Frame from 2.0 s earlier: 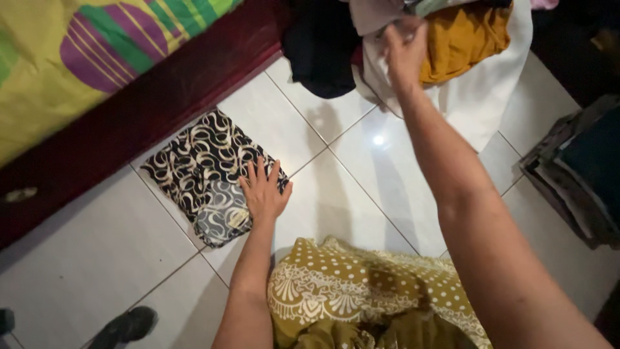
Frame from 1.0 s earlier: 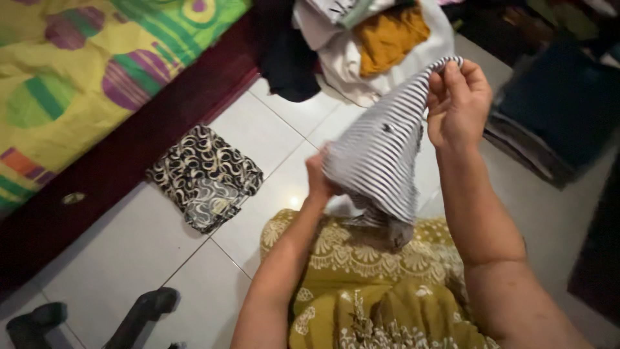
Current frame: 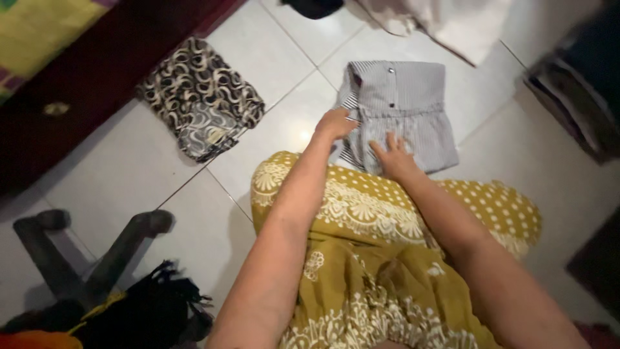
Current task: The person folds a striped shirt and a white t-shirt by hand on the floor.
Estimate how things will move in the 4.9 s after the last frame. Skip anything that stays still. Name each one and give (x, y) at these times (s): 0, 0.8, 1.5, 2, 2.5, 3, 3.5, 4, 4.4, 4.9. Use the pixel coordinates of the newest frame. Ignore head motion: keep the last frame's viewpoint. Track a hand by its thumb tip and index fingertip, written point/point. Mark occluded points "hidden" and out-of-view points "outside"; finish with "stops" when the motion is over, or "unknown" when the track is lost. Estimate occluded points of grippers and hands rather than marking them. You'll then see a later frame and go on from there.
black and white striped shirt: (397, 116) (339, 105) (374, 102) (375, 107) (356, 102) (353, 107) (364, 78) (366, 88) stops
left hand: (354, 124)/(346, 114) (289, 120)/(261, 94) (316, 116)/(284, 89) (292, 121)/(283, 119) (263, 102)/(232, 91) (313, 110)/(309, 104) (309, 32)/(280, 8) (280, 98)/(258, 81) (284, 105)/(274, 95) (307, 101)/(305, 96)
right hand: (376, 178)/(369, 143) (390, 111)/(375, 104) (453, 116)/(480, 99) (437, 128)/(438, 112) (523, 123)/(547, 117) (404, 143)/(412, 98) (466, 59)/(492, 21) (415, 147)/(450, 110) (423, 148)/(453, 115) (401, 149)/(411, 117)

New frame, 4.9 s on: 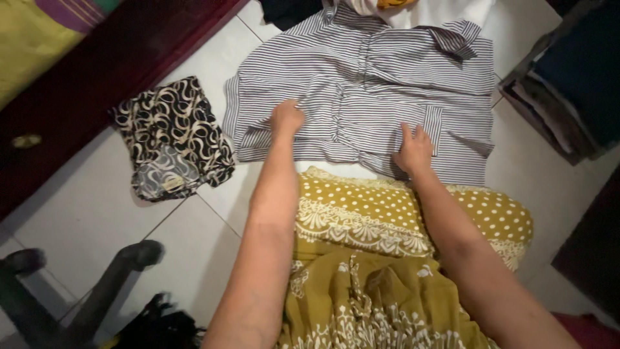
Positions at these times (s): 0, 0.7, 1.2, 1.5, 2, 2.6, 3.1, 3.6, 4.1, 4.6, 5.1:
black and white striped shirt: (360, 97) (373, 88) (371, 88) (375, 89) (374, 92) (371, 102) (373, 101) (368, 101) (372, 101) (362, 97) (362, 100)
left hand: (299, 110)/(296, 105) (332, 122)/(330, 110) (339, 123)/(329, 110) (339, 131)/(331, 128) (319, 135)/(313, 123) (311, 125)/(309, 114) (306, 112)/(301, 124) (281, 107)/(283, 118) (280, 102)/(277, 111) (297, 102)/(290, 112) (295, 98)/(287, 103)
right hand: (395, 154)/(404, 122) (393, 157)/(402, 126) (391, 155)/(401, 125) (381, 135)/(395, 95) (404, 171)/(403, 165) (376, 167)/(380, 146) (396, 151)/(398, 137) (451, 173)/(451, 166) (465, 153)/(468, 147) (408, 128)/(417, 119) (399, 92)/(401, 87)

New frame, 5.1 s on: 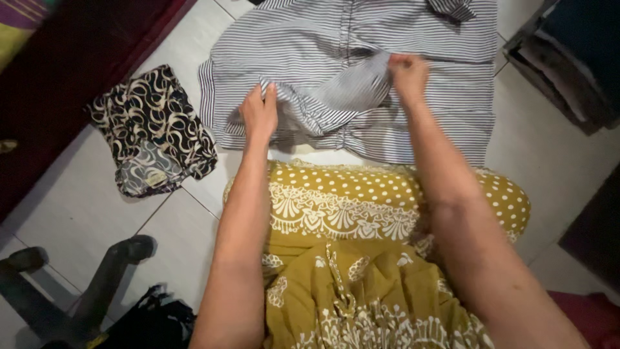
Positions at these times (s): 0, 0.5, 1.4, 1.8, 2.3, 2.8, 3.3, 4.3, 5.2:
black and white striped shirt: (349, 78) (347, 79) (350, 74) (350, 71) (357, 76) (358, 76) (362, 76) (359, 77) (356, 79)
left hand: (273, 82)/(266, 88) (284, 117)/(274, 109) (279, 133)/(257, 110) (274, 139)/(267, 138) (294, 112)/(290, 86) (307, 136)/(310, 98) (339, 110)/(330, 82) (249, 30)/(226, 15) (263, 25)/(251, 19)
right hand: (392, 65)/(393, 59) (458, 100)/(461, 93) (460, 129)/(496, 111) (471, 132)/(493, 121) (416, 97)/(441, 69) (388, 136)/(420, 84) (378, 103)/(408, 68) (428, 17)/outside outside

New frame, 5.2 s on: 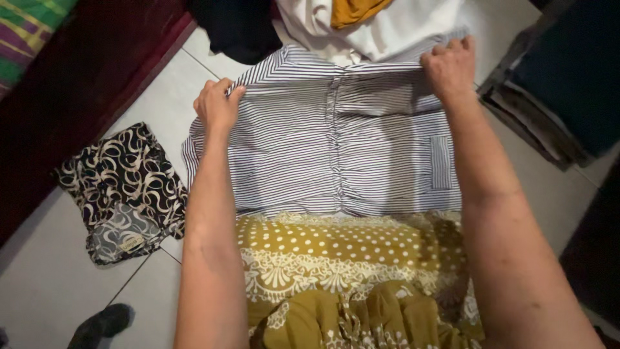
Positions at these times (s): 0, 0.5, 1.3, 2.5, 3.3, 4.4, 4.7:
black and white striped shirt: (331, 134) (340, 151) (325, 167) (321, 172) (325, 170) (330, 170) (331, 168)
left hand: (243, 91)/(232, 87) (242, 160)/(239, 153) (239, 175)/(236, 168) (239, 167)/(242, 157) (228, 167)/(219, 154) (270, 174)/(268, 175) (266, 188)/(262, 189)
right hand: (431, 58)/(431, 63) (475, 149)/(474, 150) (429, 173)/(434, 162) (415, 117)/(427, 93) (431, 164)/(441, 150) (426, 162)/(432, 153) (441, 159)/(445, 150)

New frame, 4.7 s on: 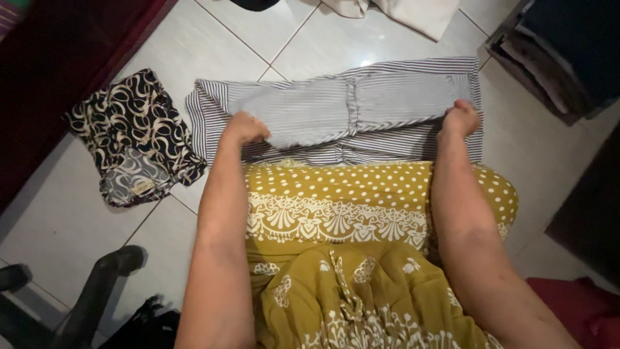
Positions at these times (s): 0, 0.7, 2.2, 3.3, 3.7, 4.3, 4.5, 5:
black and white striped shirt: (337, 116) (338, 124) (329, 116) (336, 123) (344, 101) (356, 99) (348, 95) (323, 93)
left hand: (269, 135)/(265, 136) (233, 102)/(223, 92) (366, 138)/(372, 133) (358, 150)/(346, 120) (335, 114)/(316, 86) (334, 120)/(309, 97) (330, 97)/(321, 92) (329, 102)/(323, 103)
right hand: (453, 109)/(457, 99) (401, 132)/(436, 98) (452, 122)/(472, 107) (458, 134)/(487, 123) (466, 116)/(485, 115) (490, 104)/(494, 95) (440, 91)/(446, 73) (403, 93)/(414, 74)

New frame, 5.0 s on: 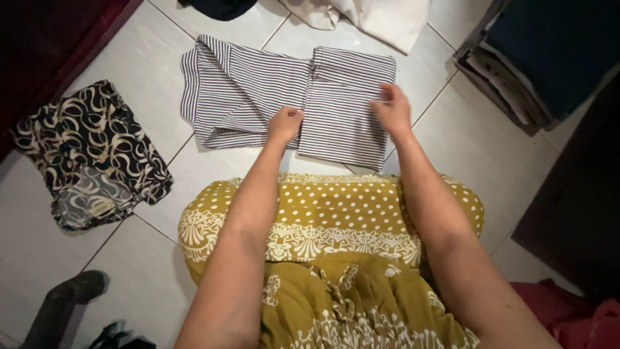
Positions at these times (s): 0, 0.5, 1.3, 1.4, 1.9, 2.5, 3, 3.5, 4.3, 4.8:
black and white striped shirt: (295, 102) (322, 105) (318, 117) (320, 117) (337, 51) (325, 88) (323, 107) (326, 108) (323, 108) (325, 103)
left hand: (302, 111)/(296, 112) (293, 111)/(286, 106) (287, 121)/(277, 127) (285, 125)/(264, 122) (258, 76)/(275, 74) (293, 122)/(282, 119) (288, 152)/(276, 150) (295, 97)/(272, 88) (284, 90)/(286, 100) (280, 92)/(285, 95)
right hand: (372, 102)/(382, 84) (413, 112)/(416, 107) (355, 116)/(380, 93) (351, 119)/(371, 103) (340, 112)/(327, 106) (357, 125)/(372, 113) (370, 139)/(370, 130) (372, 89)/(381, 86) (357, 72)/(376, 62) (368, 61)/(373, 64)

